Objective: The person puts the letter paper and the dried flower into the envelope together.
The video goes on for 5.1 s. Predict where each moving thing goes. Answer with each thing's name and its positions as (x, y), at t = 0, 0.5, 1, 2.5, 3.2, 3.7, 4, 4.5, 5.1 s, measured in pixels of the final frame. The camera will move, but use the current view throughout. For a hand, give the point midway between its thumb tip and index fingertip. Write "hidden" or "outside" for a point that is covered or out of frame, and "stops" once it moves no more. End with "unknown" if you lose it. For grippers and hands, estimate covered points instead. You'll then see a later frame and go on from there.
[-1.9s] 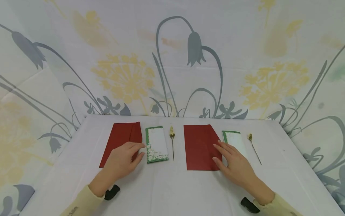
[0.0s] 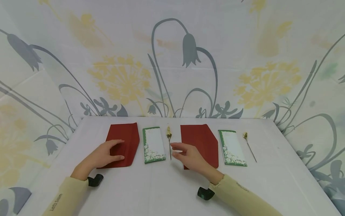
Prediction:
right hand: (173, 148) (160, 147) (148, 145) (130, 159) stops

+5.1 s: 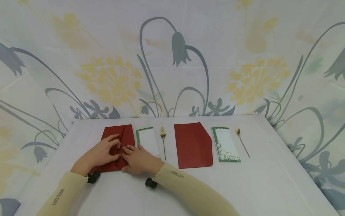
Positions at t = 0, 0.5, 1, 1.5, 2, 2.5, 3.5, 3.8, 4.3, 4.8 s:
folded green and white letter paper: (147, 142) (147, 142) (147, 142) (147, 146) (147, 147) (146, 147) (147, 148) (148, 146) (146, 140) (137, 140)
right hand: (124, 161) (128, 155) (150, 139) (153, 141) (152, 144) (152, 144) (156, 142) (157, 141) (155, 136) (148, 137)

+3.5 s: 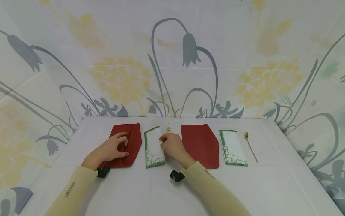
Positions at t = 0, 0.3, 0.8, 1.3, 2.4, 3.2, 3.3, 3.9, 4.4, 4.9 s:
folded green and white letter paper: (154, 147) (155, 145) (153, 139) (145, 138) (137, 142) (135, 145) (135, 145) (132, 145) stops
right hand: (162, 142) (163, 141) (162, 135) (154, 136) (145, 140) (142, 142) (142, 143) (138, 144) (135, 143) (135, 142)

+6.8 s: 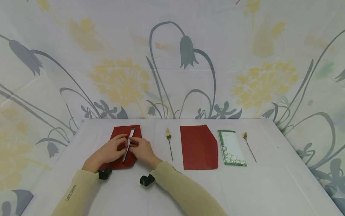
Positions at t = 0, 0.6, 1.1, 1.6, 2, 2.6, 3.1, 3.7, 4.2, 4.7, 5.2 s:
folded green and white letter paper: (128, 145) (128, 141) (129, 138) (130, 137) (130, 138) hidden hidden hidden hidden hidden hidden
dried yellow flower: (169, 140) (169, 140) (169, 140) (169, 140) (169, 140) (169, 140) (169, 140) (169, 140) (169, 140) (166, 141) (160, 143)
right hand: (132, 143) (129, 143) (130, 144) (132, 143) (132, 144) (134, 142) (142, 139) (162, 138) (172, 141) (169, 144) (168, 145)

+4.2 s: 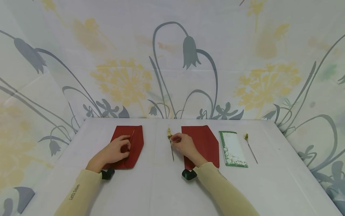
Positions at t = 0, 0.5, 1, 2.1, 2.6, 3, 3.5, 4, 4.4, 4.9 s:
dried yellow flower: (170, 140) (167, 141) (162, 142) (164, 139) (155, 138) (145, 137) (143, 132) (140, 133) (141, 133) (137, 135)
right hand: (173, 141) (170, 144) (169, 145) (168, 142) (156, 142) (145, 140) (142, 134) (140, 135) (140, 134) (135, 139)

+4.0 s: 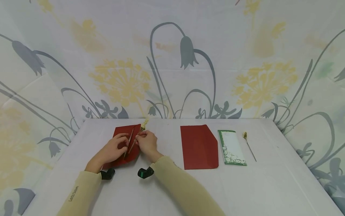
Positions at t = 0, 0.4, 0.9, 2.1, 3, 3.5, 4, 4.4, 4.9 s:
dried yellow flower: (140, 133) (140, 133) (136, 135) (129, 141) (129, 141) (130, 141) hidden hidden hidden
left hand: (129, 146) (129, 147) (128, 146) (128, 146) (128, 147) (129, 148) (132, 151) stops
right hand: (139, 135) (139, 134) (135, 139) (130, 144) (131, 139) (133, 138) (139, 137) (146, 136) (159, 137)

